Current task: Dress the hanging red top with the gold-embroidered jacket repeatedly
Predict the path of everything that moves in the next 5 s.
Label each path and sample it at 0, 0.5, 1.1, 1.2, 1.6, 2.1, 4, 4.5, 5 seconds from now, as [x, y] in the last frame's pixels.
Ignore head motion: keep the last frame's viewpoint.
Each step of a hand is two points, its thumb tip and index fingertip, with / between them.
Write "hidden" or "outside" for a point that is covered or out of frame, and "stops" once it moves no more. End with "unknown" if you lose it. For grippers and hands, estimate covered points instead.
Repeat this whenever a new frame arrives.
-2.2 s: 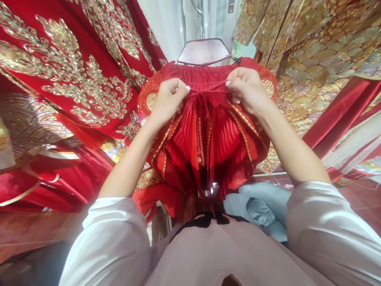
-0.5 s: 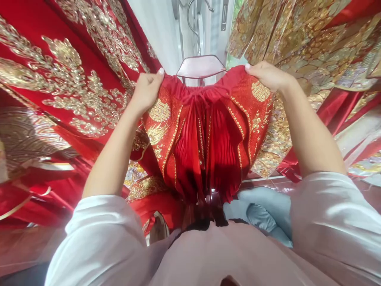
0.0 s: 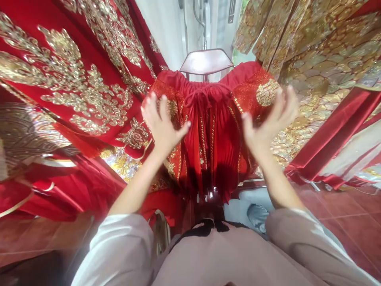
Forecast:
red pleated top with drawstring: [207, 127] [207, 126] [210, 123] [214, 124] [214, 124] [214, 124] [201, 140] [192, 135] [192, 135]
gold-embroidered red jacket: [158, 199] [158, 199] [158, 199] [158, 199] [103, 234] [98, 229] [61, 155] [123, 135] [122, 135]
wooden hanger with metal hook: [206, 61] [206, 61] [206, 61] [206, 61] [206, 61] [206, 61] [206, 61] [197, 66] [197, 66]
left hand: [184, 118]/[169, 101] [183, 144]/[186, 143] unknown
right hand: [250, 112]/[267, 94] [237, 145]/[233, 142] [235, 148]/[233, 142] [214, 162]/[211, 158] [154, 195]/[140, 184] [185, 159]/[182, 164] [158, 101]/[156, 97] [161, 69]/[143, 60] unknown

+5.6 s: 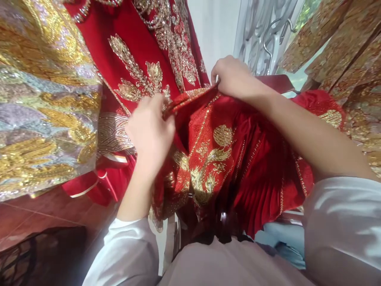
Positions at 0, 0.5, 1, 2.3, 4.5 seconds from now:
gold-embroidered red jacket: [176, 147] [178, 150] [185, 145] [210, 158] [212, 154]
left hand: [177, 117]/[174, 113] [175, 140]/[175, 144] [195, 146]/[185, 147] [225, 92]/[219, 98] [265, 88]/[289, 72]
right hand: [224, 83]/[216, 84] [232, 90]/[215, 94] [234, 87]/[220, 93] [286, 59]/[273, 64] unknown

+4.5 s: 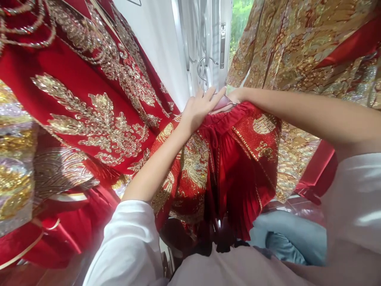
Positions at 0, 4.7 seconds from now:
gold-embroidered red jacket: [182, 167] [212, 145]

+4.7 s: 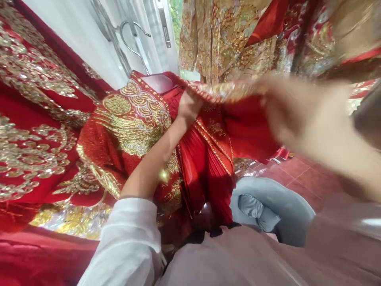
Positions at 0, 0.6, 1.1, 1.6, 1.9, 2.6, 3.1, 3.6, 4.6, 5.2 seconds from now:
gold-embroidered red jacket: [161, 135] [163, 148] [172, 137] [172, 139] [174, 142] [177, 138] [177, 144] [173, 147] [177, 147] [176, 133]
right hand: [267, 101]/[243, 85] [185, 114]/[176, 88] [169, 56]/[186, 68] [203, 101]/[202, 98] [210, 109]/[212, 93] [201, 155]/[207, 140] [189, 169]/[195, 171] [187, 154]/[189, 149] [148, 122]/[153, 118] [211, 160]/[214, 148]

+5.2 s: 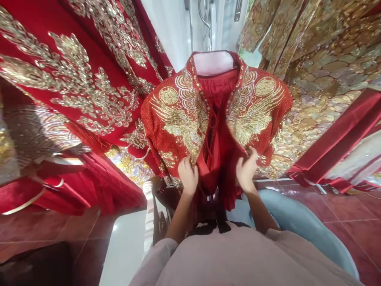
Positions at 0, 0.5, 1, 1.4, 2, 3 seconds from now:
gold-embroidered red jacket: [214, 119] [215, 124] [205, 121] [207, 122] [213, 126] [212, 125]
left hand: [196, 164]/[191, 157] [213, 171]/[214, 173] [197, 183]/[196, 184] [191, 181]/[192, 182] [212, 189]/[210, 186] [211, 187]/[206, 182]
right hand: [241, 158]/[248, 147] [213, 167]/[214, 157] [221, 182]/[229, 173] [233, 182]/[234, 180] [216, 189]/[220, 190] [212, 184]/[217, 181]

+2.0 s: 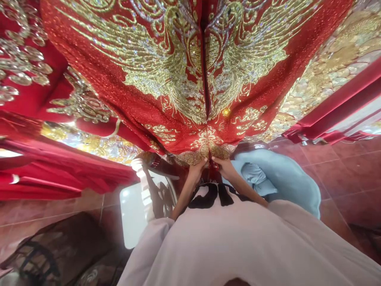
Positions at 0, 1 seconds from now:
right hand: [211, 159]/[216, 159] [207, 154]/[211, 150]

